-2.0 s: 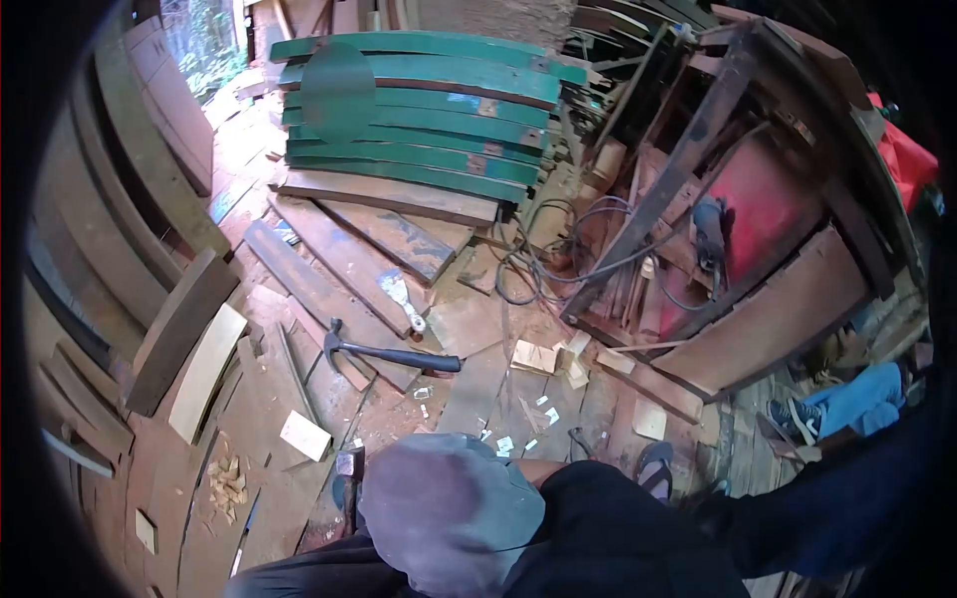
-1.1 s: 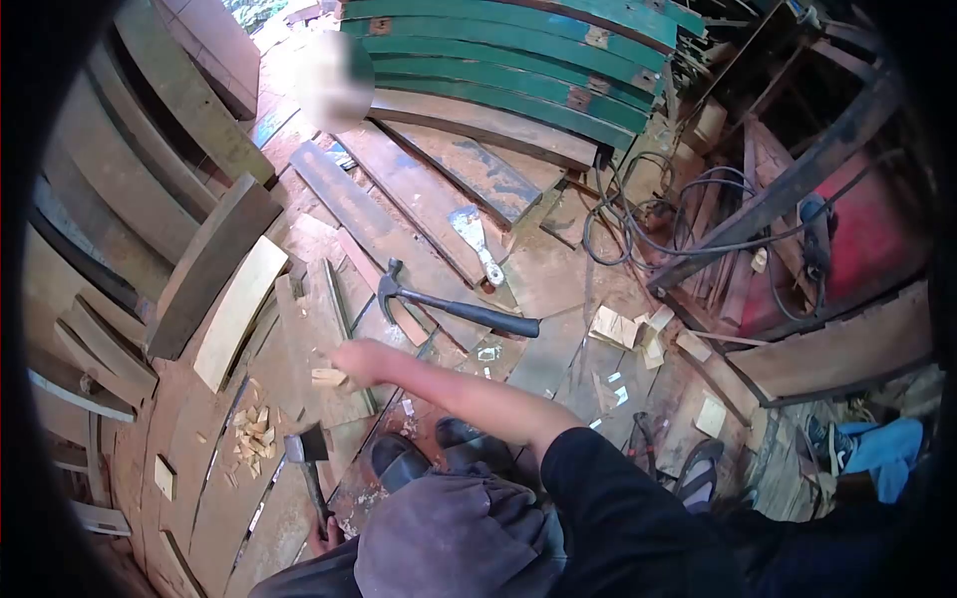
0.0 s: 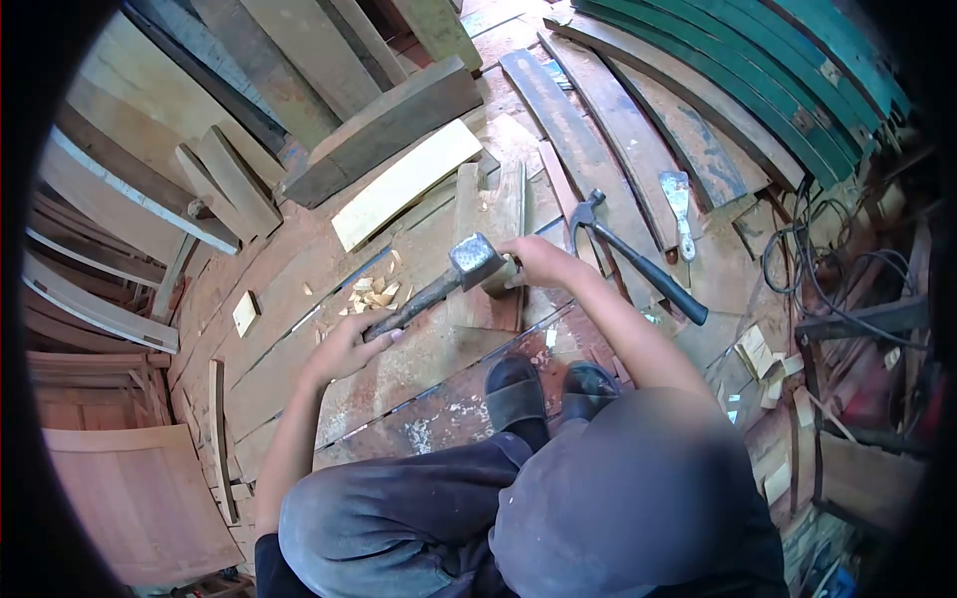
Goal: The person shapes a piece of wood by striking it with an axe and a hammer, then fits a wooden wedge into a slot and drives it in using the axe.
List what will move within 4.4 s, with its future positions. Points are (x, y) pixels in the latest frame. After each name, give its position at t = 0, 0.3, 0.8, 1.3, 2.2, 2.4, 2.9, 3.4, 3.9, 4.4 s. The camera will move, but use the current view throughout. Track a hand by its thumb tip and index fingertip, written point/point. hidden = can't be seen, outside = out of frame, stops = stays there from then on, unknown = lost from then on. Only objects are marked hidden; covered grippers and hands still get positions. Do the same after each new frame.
black claw hammer: (631, 256) (631, 256) (631, 256) (631, 256) (617, 245) (623, 244) (643, 151) (633, 27) (545, 268) (595, 83)
right hand: (512, 285)/(492, 253) (512, 288)/(493, 256) (510, 285)/(492, 255) (508, 279)/(493, 256) (647, 277)/(664, 259) (658, 291)/(671, 275) (660, 288)/(653, 296) (662, 268)/(676, 285) (606, 357)/(622, 357) (654, 263)/(675, 255)

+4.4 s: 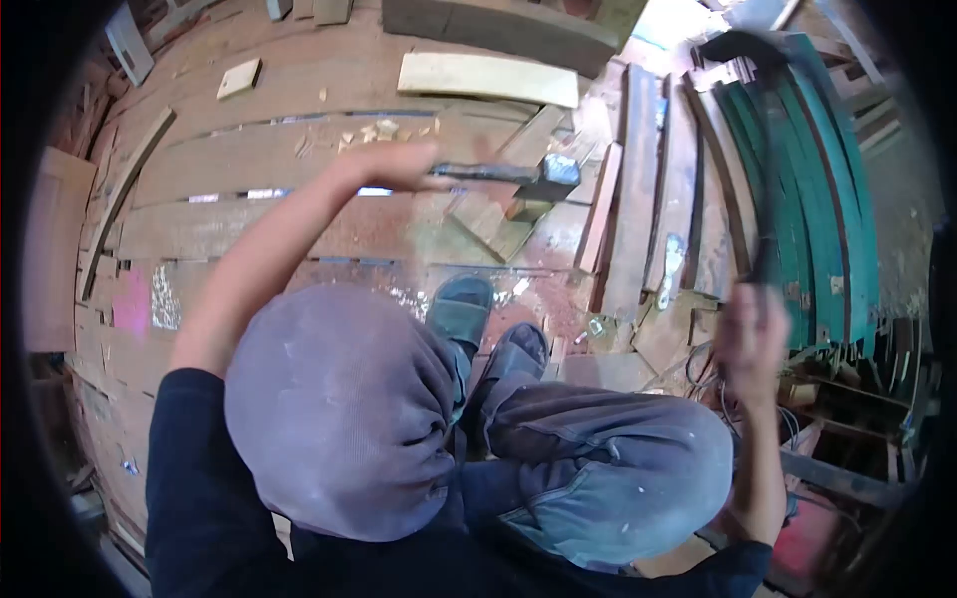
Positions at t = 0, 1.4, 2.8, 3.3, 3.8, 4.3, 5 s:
axe with dark handle: (508, 173) (436, 192) (436, 148) (473, 175) (478, 176) (490, 180) (460, 170)
black claw hammer: (772, 179) (620, 283) (615, 291) stops
left hand: (447, 191)/(435, 176) (389, 209)/(375, 197) (387, 177)/(363, 188) (423, 192)/(409, 185) (427, 186)/(407, 181) (443, 192)/(426, 183) (408, 178)/(396, 176)
right hand: (744, 288)/(737, 294) (622, 332)/(634, 329) (526, 222)/(542, 175) (526, 212)/(530, 177) (528, 215)/(531, 182) (528, 218)/(532, 190) (678, 373)/(687, 366)

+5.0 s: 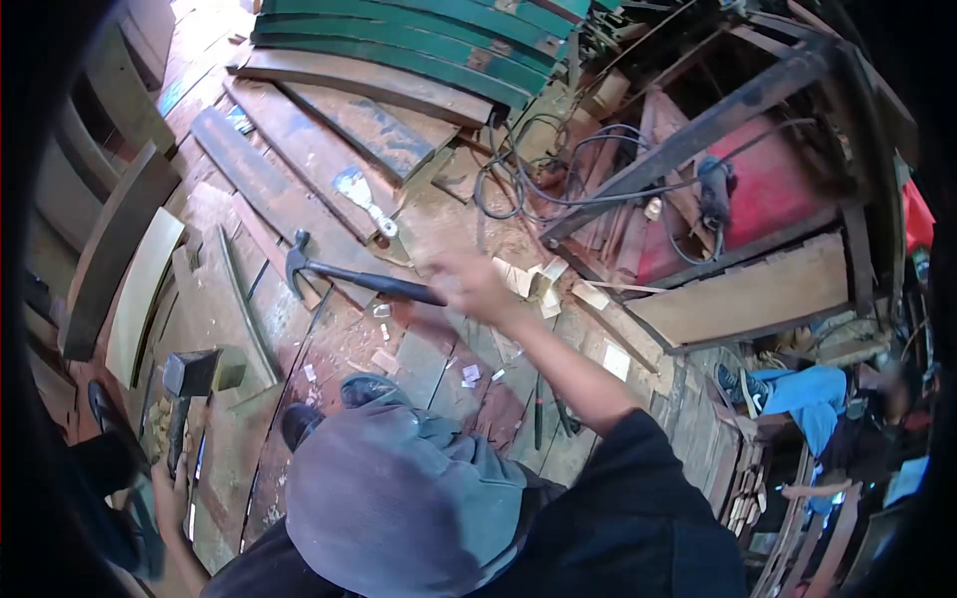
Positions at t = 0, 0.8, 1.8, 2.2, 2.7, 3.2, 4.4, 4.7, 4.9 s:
axe with dark handle: (181, 404) (162, 385) (188, 392) (188, 394) (189, 392) (189, 406) (203, 404) (199, 408) (187, 395)
black claw hammer: (356, 278) (356, 278) (356, 278) (356, 278) (356, 278) (356, 278) (356, 278) (356, 278) (330, 276)
left hand: (176, 457)/(175, 460) (172, 444)/(177, 463) (193, 456)/(200, 475) (192, 455)/(200, 473) (192, 455)/(188, 447) (194, 453)/(194, 451) (206, 465)/(201, 451) (201, 462)/(198, 466) (189, 453)/(184, 450)
right hand: (435, 285)/(432, 270) (700, 167)/(703, 163) (721, 213)/(716, 215) (735, 204)/(737, 203) (552, 284)/(545, 277) (373, 289)/(367, 267) (136, 188)/(144, 168) (355, 287)/(339, 261) (347, 301)/(327, 274)

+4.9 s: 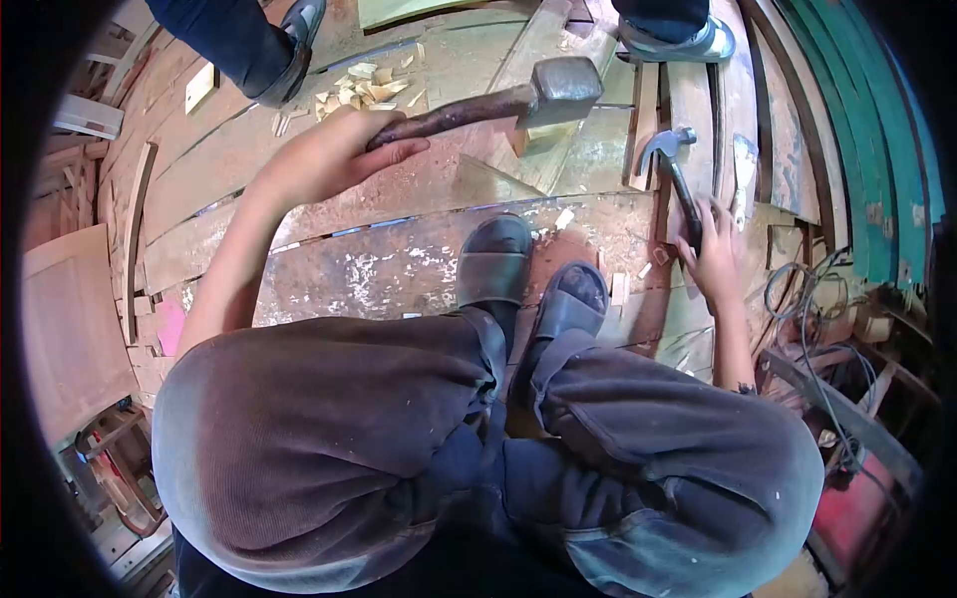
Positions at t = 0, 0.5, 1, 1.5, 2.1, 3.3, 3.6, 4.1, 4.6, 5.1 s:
axe with dark handle: (496, 106) (492, 111) (480, 111) (482, 108) (477, 109) (472, 83) (480, 101) (483, 108) stops
black claw hammer: (682, 194) (693, 214) (693, 214) (687, 215) (771, 223) (733, 175) (724, 188) hidden (736, 153) (730, 217)
left hand: (415, 151)/(402, 139) (413, 151)/(398, 141) (409, 154)/(403, 139) (402, 154)/(404, 138) (410, 152)/(405, 129) (395, 134)/(383, 118) (404, 147)/(387, 135) (407, 153)/(390, 140) (405, 156)/(395, 145) (409, 157)/(400, 147)
right hand: (685, 234)/(702, 201) (536, 154)/(552, 106) (530, 154)/(554, 107) (702, 265)/(728, 247) (761, 276)/(750, 264) (744, 283)/(737, 281) (739, 302)/(733, 287) (886, 317)/(851, 285) (752, 294)/(745, 288) (728, 325)/(723, 341)

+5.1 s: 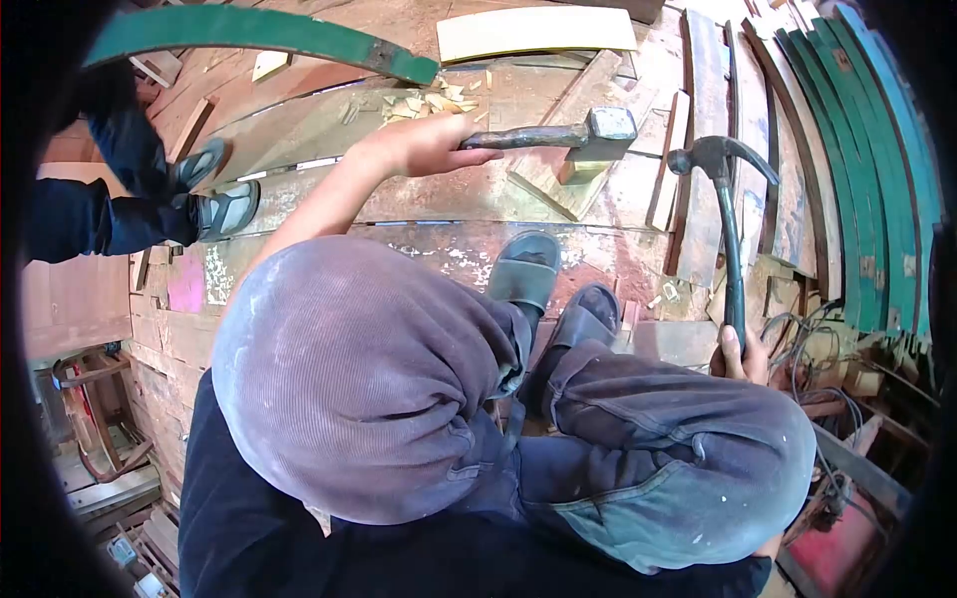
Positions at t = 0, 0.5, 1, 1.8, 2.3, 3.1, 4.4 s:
axe with dark handle: (553, 136) (554, 137) (550, 142) (553, 138) (551, 137) (554, 128) (555, 157)
black claw hammer: (731, 239) hidden hidden (740, 267) (884, 156) (737, 229) (716, 258)
left hand: (489, 157)/(478, 150) (491, 161)/(485, 155) (481, 169)/(465, 167) (473, 158)/(455, 150) (471, 160)/(453, 149) (473, 152)/(454, 144) (499, 204)/(477, 208)

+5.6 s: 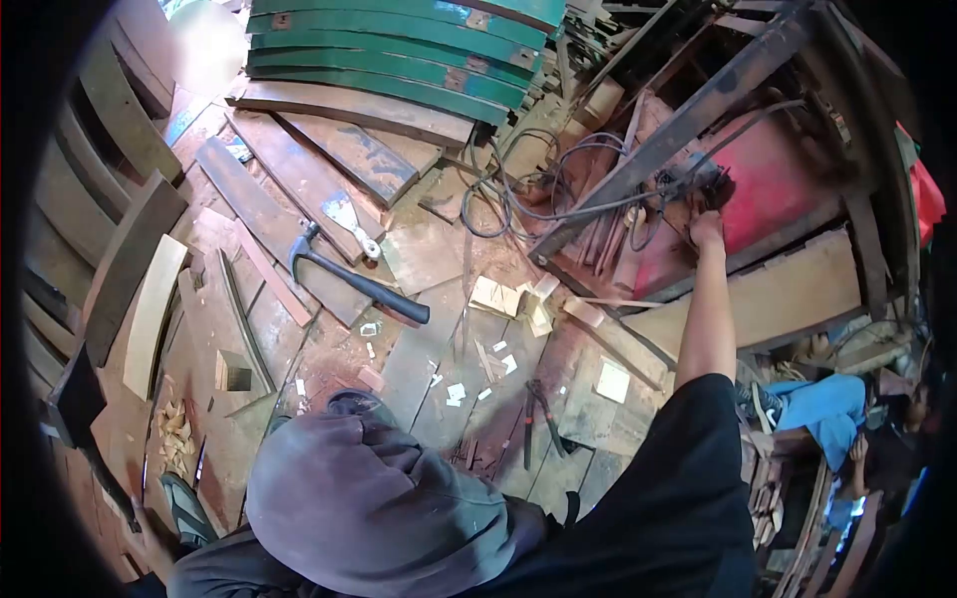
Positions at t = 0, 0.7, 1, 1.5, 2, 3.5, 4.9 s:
axe with dark handle: (90, 446) (116, 465) (105, 474) (111, 470) (95, 413) hidden (73, 356)
bunch of thin dark nails: hidden hidden hidden hidden hidden (425, 219) (213, 459)
left hand: (131, 501)/(143, 513) (151, 523)/(153, 530) (147, 526)/(157, 542) (152, 528)/(159, 539) (121, 465)/(133, 484) unknown
right hand: (696, 207)/(707, 212) (705, 195)/(703, 200) (704, 197)/(699, 203) (699, 203)/(703, 204) (710, 190)/(714, 197) (431, 210)/(427, 218) (226, 486)/(221, 480)

